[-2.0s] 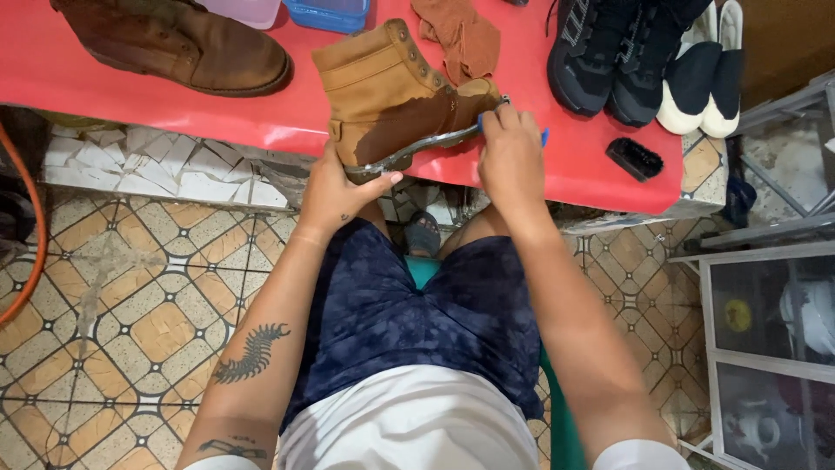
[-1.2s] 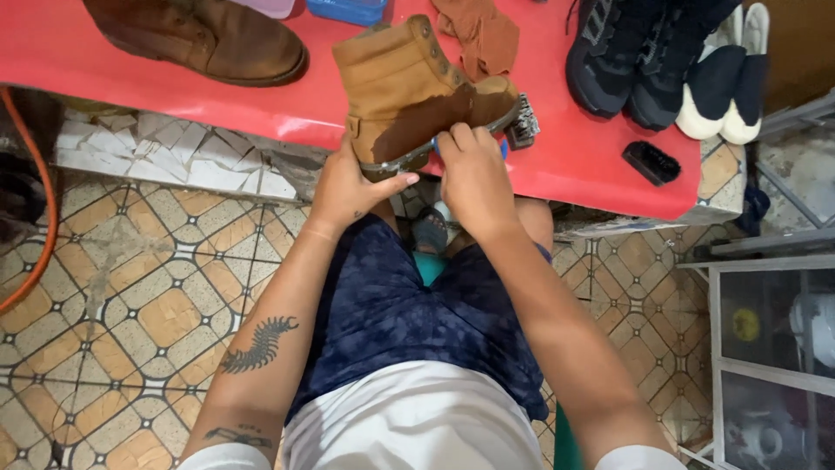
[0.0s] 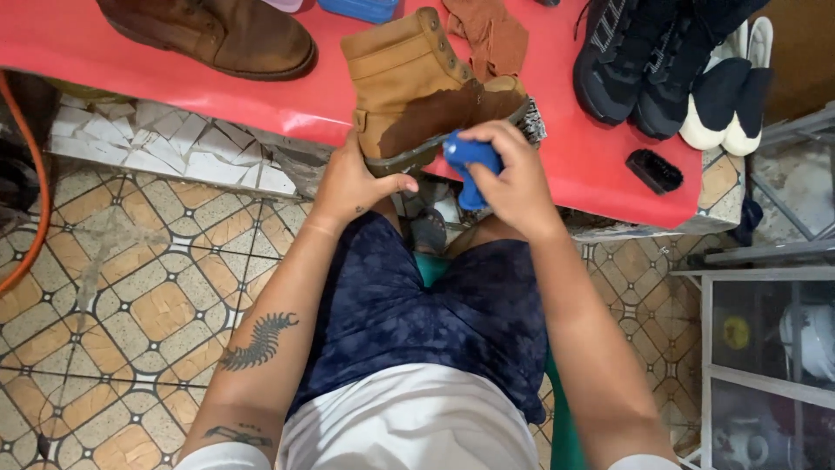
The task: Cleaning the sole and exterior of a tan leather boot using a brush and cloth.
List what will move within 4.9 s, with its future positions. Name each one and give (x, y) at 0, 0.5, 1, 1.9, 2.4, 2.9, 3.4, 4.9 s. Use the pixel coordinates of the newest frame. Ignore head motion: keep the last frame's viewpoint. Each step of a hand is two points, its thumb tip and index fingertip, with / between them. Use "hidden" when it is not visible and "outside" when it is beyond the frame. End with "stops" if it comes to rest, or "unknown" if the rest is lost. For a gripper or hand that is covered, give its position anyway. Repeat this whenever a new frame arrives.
blue cloth: (471, 162) (427, 172) (453, 152) (492, 134) (514, 132) (495, 134) (420, 170) (432, 173)
right hand: (470, 164)/(461, 135) (424, 163)/(422, 132) (460, 153)/(451, 132) (498, 145)/(495, 124) (519, 145)/(528, 119) (507, 138)/(511, 117) (436, 166)/(421, 150) (444, 174)/(435, 152)

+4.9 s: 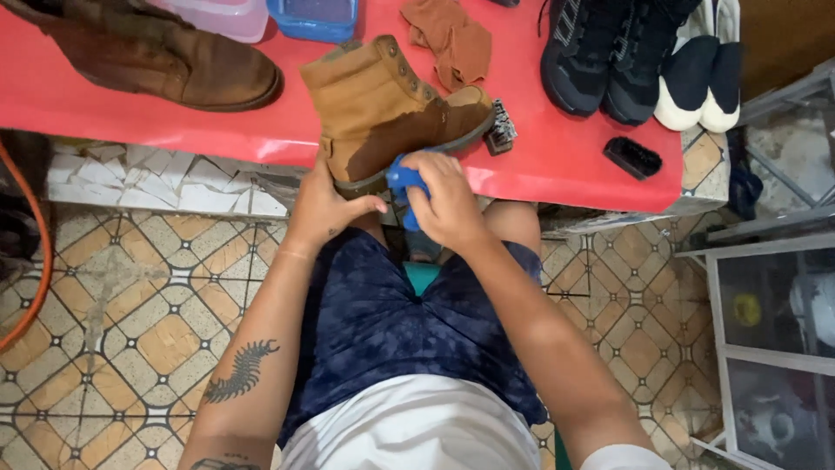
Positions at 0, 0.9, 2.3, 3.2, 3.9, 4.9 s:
tan leather boot: (386, 120) (386, 109) (409, 114) stops
blue cloth: (407, 184) (584, 150) stops
wooden scrub brush: (500, 129) (500, 129) (562, 129) (533, 121) stops
left hand: (393, 204)/(335, 134) (392, 181)/(335, 122) (380, 157)/(354, 92) (398, 155)/(351, 81) (380, 154)/(349, 86) (386, 152)/(358, 82)
right hand: (414, 186)/(402, 165) (482, 159)/(516, 148) (544, 147)/(558, 129) (495, 161)/(530, 120) (492, 165)/(522, 125) (496, 162)/(529, 120)

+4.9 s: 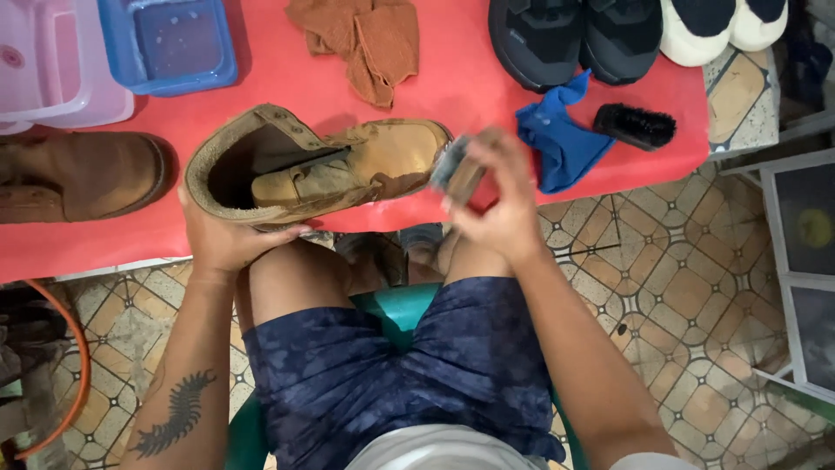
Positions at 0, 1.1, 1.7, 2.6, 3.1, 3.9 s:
tan leather boot: (313, 170) (301, 152) (307, 159) (306, 163) (302, 164) (306, 159)
wooden scrub brush: (462, 170) (430, 184) (405, 234) (421, 238) (409, 202) (370, 240)
left hand: (298, 233)/(238, 157) (287, 198)/(194, 127) (290, 196)/(207, 129) stops
right hand: (441, 200)/(466, 144) (421, 212)/(434, 162) (407, 272)/(401, 222) (415, 268)/(422, 212) (401, 221)/(409, 166) (367, 272)/(351, 220)

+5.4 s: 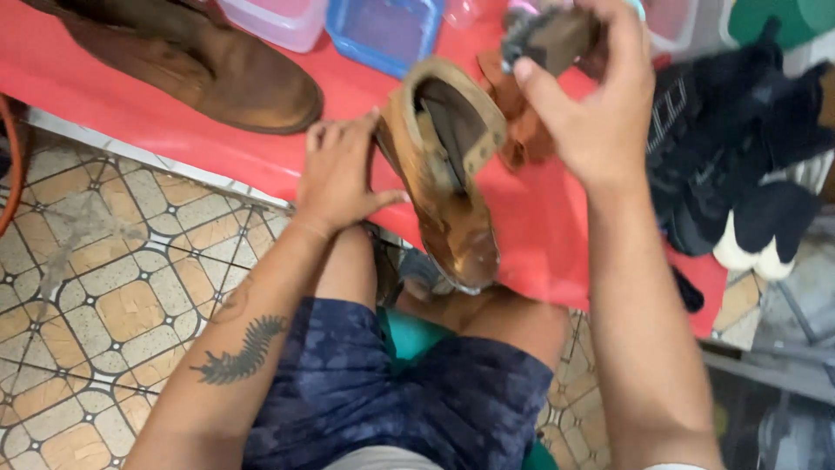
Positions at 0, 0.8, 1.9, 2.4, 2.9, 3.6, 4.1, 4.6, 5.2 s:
wooden scrub brush: (551, 39) (392, 10) hidden hidden (543, 20) (494, 252) (484, 249) (487, 250) (525, 263)
right hand: (528, 65)/(573, 9) (385, 47)/outside outside unknown

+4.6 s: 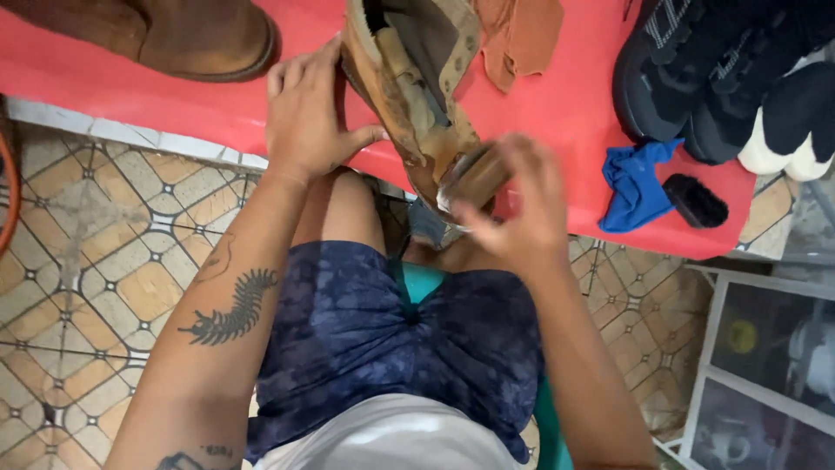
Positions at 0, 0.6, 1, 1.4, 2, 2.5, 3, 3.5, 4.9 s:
wooden scrub brush: (475, 179) (518, 189) (495, 230) (461, 231) (520, 202) (487, 191) (497, 141) (462, 177) (498, 130)
right hand: (457, 210)/(496, 143) (484, 219)/(540, 165) (458, 249)/(526, 215) (428, 243)/(474, 231) (495, 233)/(539, 182) (466, 219)/(496, 148) (456, 177)/(507, 117) (440, 206)/(475, 142) (463, 161)/(501, 106)

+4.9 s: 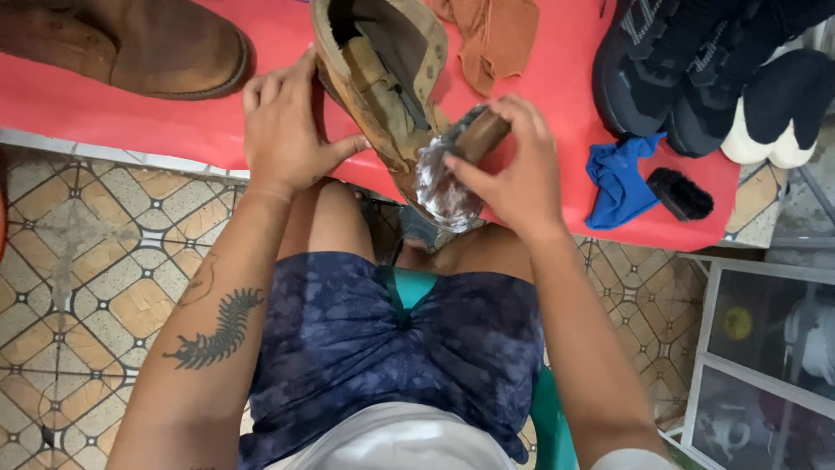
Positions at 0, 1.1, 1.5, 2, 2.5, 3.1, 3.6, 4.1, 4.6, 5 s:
wooden scrub brush: (475, 138) (473, 130) (494, 177) (501, 196) (507, 203) (465, 112) (491, 133) (470, 117) (470, 89) (466, 79)
left hand: (378, 143)/(312, 46) (376, 145)/(310, 49) (378, 144)/(311, 50) (378, 142)/(314, 48) (382, 144)/(320, 55) (352, 145)/(316, 77) (366, 147)/(317, 69) (378, 140)/(320, 82) (380, 142)/(320, 76) (384, 143)/(325, 72)
right hand: (442, 172)/(477, 115) (463, 162)/(463, 96) (501, 206)/(481, 144) (507, 221)/(490, 164) (512, 231)/(496, 171) (456, 138)/(453, 84) (473, 157)/(476, 110) (471, 136)/(459, 86) (459, 124)/(456, 73) (449, 115)/(453, 63)

